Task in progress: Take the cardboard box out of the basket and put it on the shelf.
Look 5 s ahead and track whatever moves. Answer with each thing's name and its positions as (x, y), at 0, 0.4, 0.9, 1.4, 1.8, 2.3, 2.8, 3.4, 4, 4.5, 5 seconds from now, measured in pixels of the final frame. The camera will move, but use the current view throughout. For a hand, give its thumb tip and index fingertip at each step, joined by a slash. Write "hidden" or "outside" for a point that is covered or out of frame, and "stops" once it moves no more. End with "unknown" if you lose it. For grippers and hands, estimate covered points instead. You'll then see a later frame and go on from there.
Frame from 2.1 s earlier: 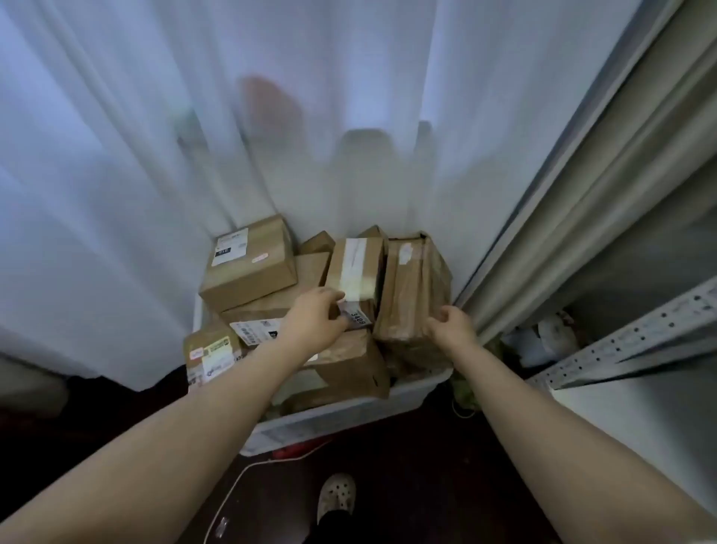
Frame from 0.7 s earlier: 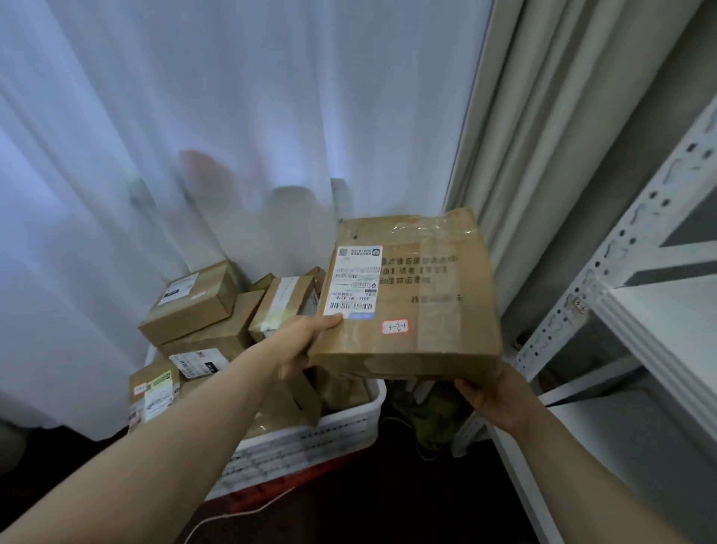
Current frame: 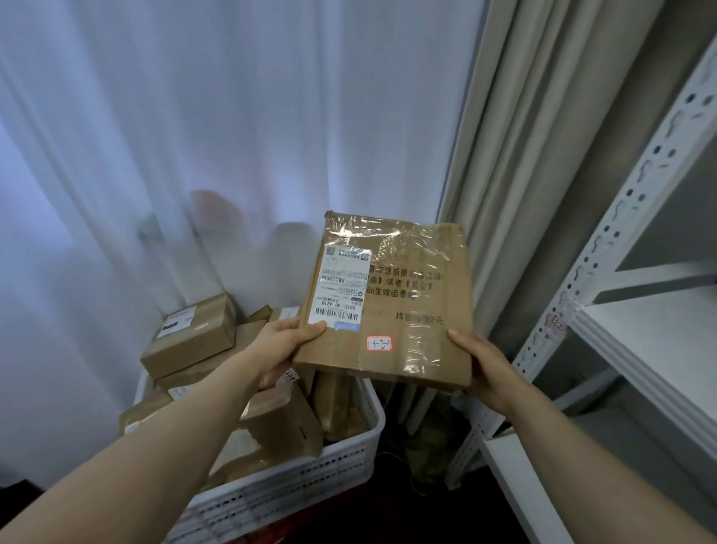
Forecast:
large worn cardboard box with printed text: (387, 298) (424, 289) (558, 311) outside outside outside outside outside outside outside outside
left hand: (325, 326)/(328, 325) (356, 308)/(352, 292) (456, 303)/(459, 297) (596, 327)/(592, 300) outside/(710, 329) outside (714, 354)/(710, 318) (650, 377)/(681, 321) (644, 390)/(673, 328) (642, 383)/(667, 323) (640, 381)/(663, 324)
right hand: (440, 336)/(441, 324) (469, 334)/(482, 311) (609, 388)/(637, 354) outside outside outside outside outside outside outside outside

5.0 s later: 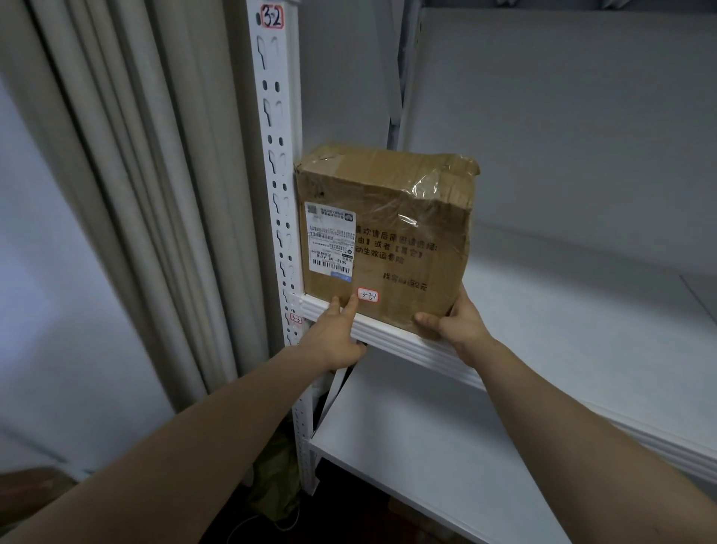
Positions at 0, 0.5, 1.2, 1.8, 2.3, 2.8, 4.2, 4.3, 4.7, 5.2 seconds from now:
large worn cardboard box with printed text: (384, 239) (375, 219) stops
left hand: (362, 344)/(355, 286) (347, 387)/(327, 330) outside outside outside outside outside outside outside outside
right hand: (416, 320)/(437, 276) (429, 357)/(450, 324) outside outside outside outside outside outside outside outside

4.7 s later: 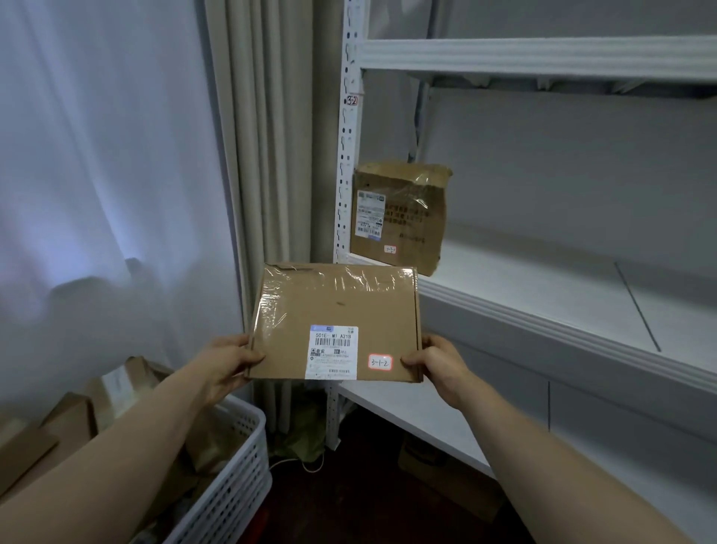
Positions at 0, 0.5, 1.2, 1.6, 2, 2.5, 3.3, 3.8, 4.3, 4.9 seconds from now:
wide flat cardboard box: (336, 322) (381, 327) (386, 326) (387, 326) (394, 327) (435, 198) outside outside outside outside
left hand: (258, 357)/(265, 339) (306, 355)/(310, 339) (310, 353)/(313, 335) (311, 351)/(314, 333) (317, 351)/(322, 333) (360, 218)/(360, 203) (409, 9)/outside (407, 16)/outside (417, 29)/outside (409, 40)/(393, 20)
right hand: (407, 365)/(407, 346) (445, 372)/(448, 358) (449, 371)/(452, 356) (452, 373)/(455, 354) (456, 370)/(460, 347) (502, 244)/(512, 220) outside outside (492, 15)/outside (470, 18)/outside

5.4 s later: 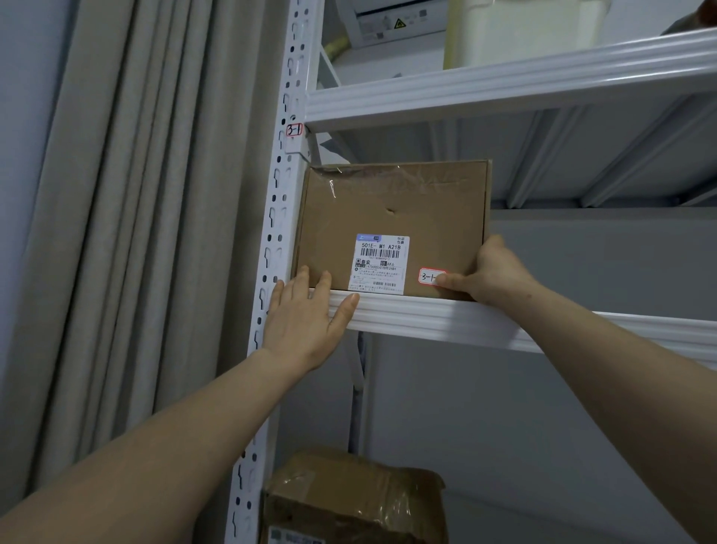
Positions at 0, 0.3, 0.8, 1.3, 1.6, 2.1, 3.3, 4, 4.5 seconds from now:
wide flat cardboard box: (392, 230) (391, 231) (354, 225) stops
left hand: (353, 296)/(326, 269) (351, 295)/(330, 270) (343, 300)/(319, 278) outside unknown
right hand: (434, 279)/(476, 254) (435, 280)/(475, 258) (417, 265)/(465, 197) outside/(110, 542) unknown

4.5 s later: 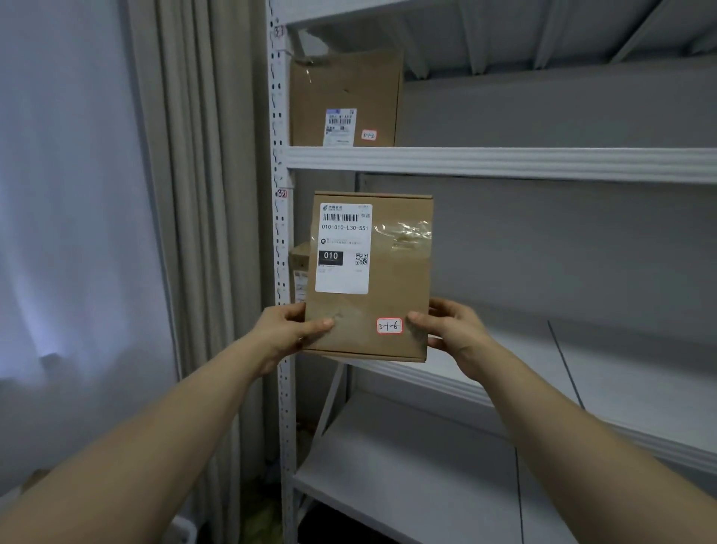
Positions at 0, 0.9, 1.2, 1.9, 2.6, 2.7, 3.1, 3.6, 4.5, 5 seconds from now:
flat cardboard box with 010 label: (369, 276) (396, 307) (399, 318) (559, 177) outside outside outside outside outside outside
left hand: (333, 325)/(326, 310) (358, 334)/(355, 320) (363, 343)/(360, 332) (498, 239)/(496, 210) outside outside outside outside outside outside
right hand: (408, 317)/(415, 303) (421, 326)/(432, 326) (423, 336)/(437, 335) (600, 208)/(612, 205) outside outside outside outside outside outside

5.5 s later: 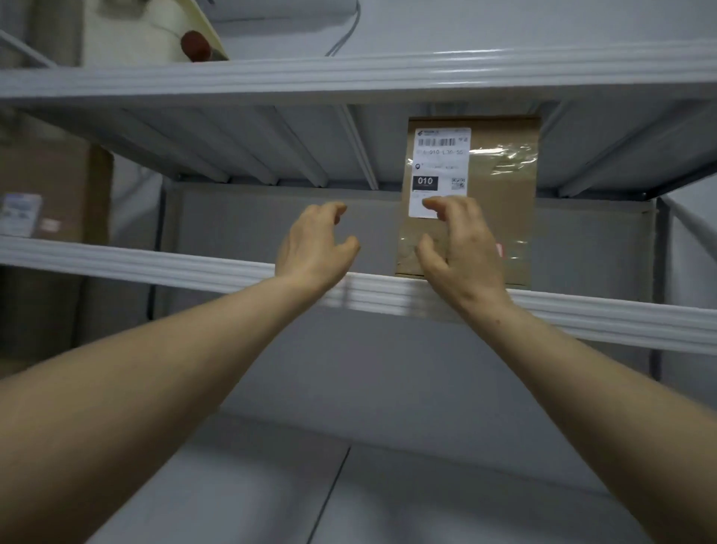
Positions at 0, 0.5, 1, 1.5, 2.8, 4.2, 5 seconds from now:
left hand: (352, 234)/(341, 201) outside unknown
right hand: (425, 235)/(426, 204) outside/(22, 383) unknown

